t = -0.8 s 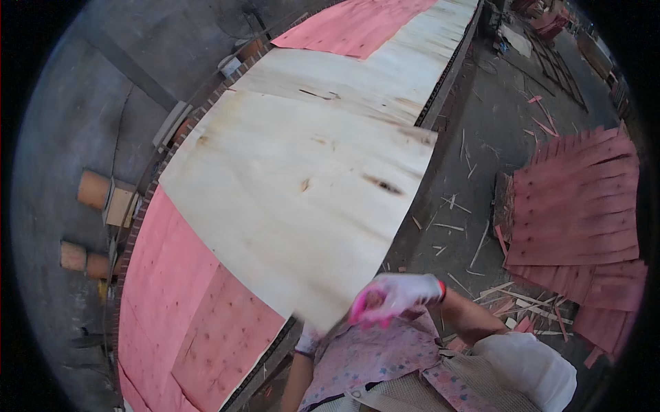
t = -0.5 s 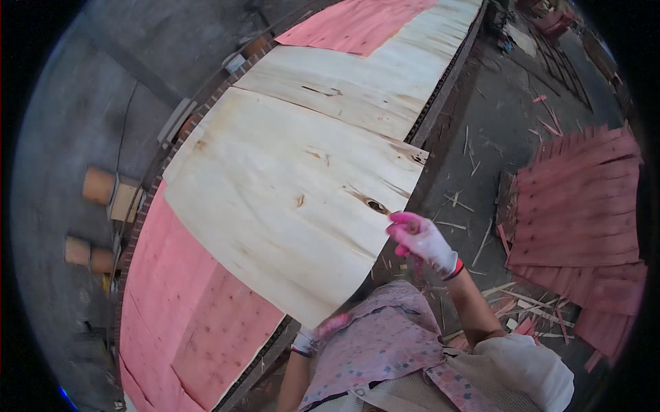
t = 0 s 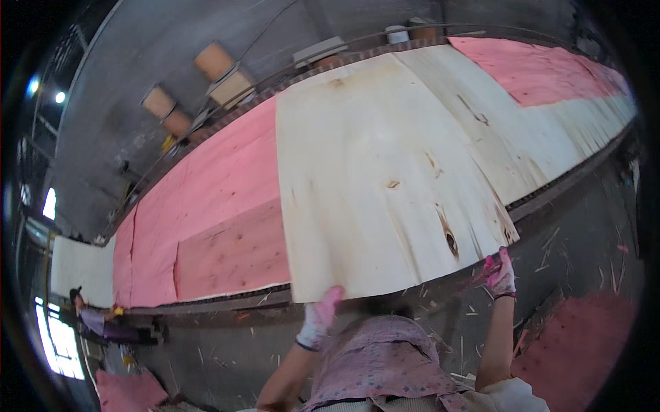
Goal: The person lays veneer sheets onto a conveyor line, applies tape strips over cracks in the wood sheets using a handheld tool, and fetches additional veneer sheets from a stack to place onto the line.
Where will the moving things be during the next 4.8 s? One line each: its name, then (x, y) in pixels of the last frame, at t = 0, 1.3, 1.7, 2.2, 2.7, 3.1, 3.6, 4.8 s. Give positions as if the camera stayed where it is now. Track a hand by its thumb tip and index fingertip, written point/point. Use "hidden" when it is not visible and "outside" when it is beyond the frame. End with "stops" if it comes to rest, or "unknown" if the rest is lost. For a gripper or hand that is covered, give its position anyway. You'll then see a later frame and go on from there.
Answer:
pale veneer sheet with dark knot: (382, 180) (227, 211) (241, 214) (246, 214) (248, 217) (247, 214) (280, 204) (306, 328)
pink-stained handheld tool: (483, 275) (296, 292) (304, 293) (325, 291) (343, 301) (357, 308) outside outside
left hand: (325, 291)/(333, 284) (202, 286)/(207, 286) (219, 286)/(219, 286) (225, 286)/(229, 289) (225, 287)/(232, 291) (257, 295)/(250, 286) (254, 287)/(254, 284) (295, 351)/(295, 344)
right hand: (504, 248)/(499, 252) (306, 269)/(308, 271) (318, 269)/(320, 272) (342, 271)/(344, 269) (337, 281)/(341, 265) (359, 289)/(366, 282) outside outside

